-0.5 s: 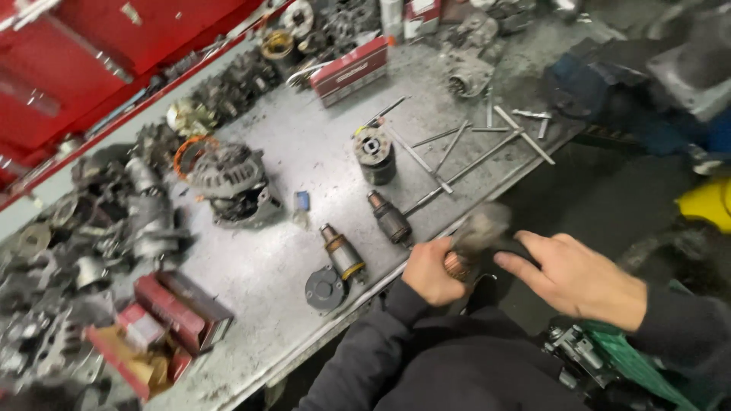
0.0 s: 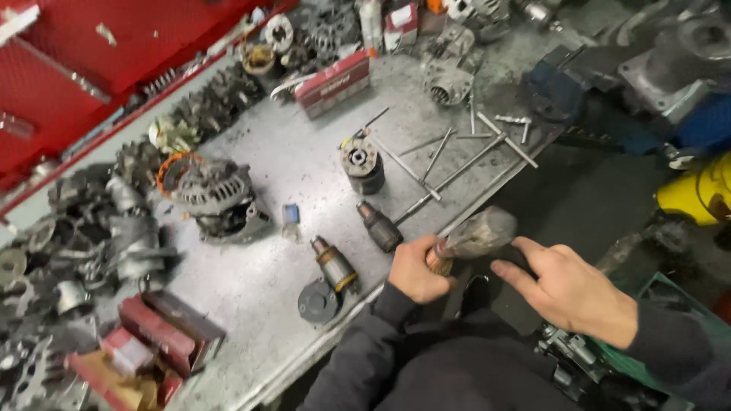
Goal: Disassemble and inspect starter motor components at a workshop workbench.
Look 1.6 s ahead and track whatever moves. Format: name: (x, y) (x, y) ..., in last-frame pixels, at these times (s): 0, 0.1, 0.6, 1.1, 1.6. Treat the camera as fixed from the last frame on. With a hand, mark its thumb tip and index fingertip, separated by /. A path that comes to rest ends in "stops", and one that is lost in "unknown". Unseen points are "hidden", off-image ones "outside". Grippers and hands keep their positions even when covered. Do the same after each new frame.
steel hammer with dark handle: (485, 236) (477, 245) (473, 225) (536, 177) (518, 178)
starter armature with copper commutator: (440, 260) (443, 264) (449, 257) (465, 232) (490, 219)
left hand: (453, 277)/(448, 253) (452, 274)/(448, 252) (455, 270)/(456, 248) (480, 247)/(471, 223) (503, 226)/(492, 211)
right hand: (491, 266)/(511, 257) (492, 269)/(515, 264) (490, 243)/(510, 227) (536, 206)/(542, 194) (544, 189)/(553, 175)

